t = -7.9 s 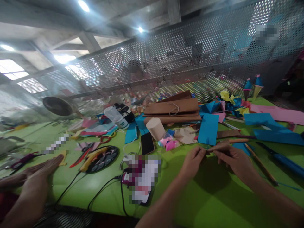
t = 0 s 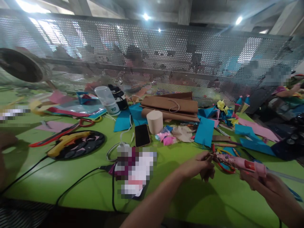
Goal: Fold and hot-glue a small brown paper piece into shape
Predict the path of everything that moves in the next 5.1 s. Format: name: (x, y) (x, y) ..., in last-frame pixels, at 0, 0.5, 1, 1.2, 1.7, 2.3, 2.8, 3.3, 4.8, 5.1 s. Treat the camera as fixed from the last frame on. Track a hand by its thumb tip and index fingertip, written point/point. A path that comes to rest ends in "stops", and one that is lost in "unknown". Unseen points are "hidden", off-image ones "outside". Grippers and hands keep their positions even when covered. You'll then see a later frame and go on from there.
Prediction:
small brown paper piece: (209, 158) (209, 158) (210, 158) (209, 159) (208, 160) (211, 161) (212, 165) (215, 165) (212, 159) (209, 151)
pink hot glue gun: (247, 167) (244, 167) (278, 163) (292, 161) (300, 171) (292, 163) stops
left hand: (215, 168)/(214, 162) (216, 169)/(213, 163) (215, 169)/(217, 162) (215, 168)/(216, 161) (215, 166)/(212, 162) (215, 168)/(215, 165) (215, 171)/(217, 172) (215, 169)/(220, 176) (218, 164)/(213, 159) (209, 155)/(210, 151)

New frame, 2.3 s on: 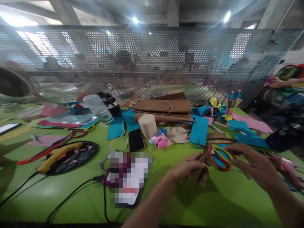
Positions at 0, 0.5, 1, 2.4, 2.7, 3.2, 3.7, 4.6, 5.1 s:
small brown paper piece: (203, 161) (204, 164) (207, 164) (205, 158) (202, 150) (207, 156) (207, 166) (204, 154) (203, 155)
left hand: (206, 168)/(208, 164) (207, 171)/(210, 171) (206, 169)/(212, 176) (210, 163)/(206, 158) (202, 155)/(203, 150) (201, 151)/(204, 149) (205, 152)/(205, 155) stops
right hand: (231, 159)/(226, 149) (207, 161)/(206, 156) (208, 164)/(209, 162) (213, 158)/(214, 153) (210, 152)/(208, 148) (209, 152)/(203, 151) (206, 159)/(199, 159) (204, 157)/(200, 155) (204, 157)/(202, 160)

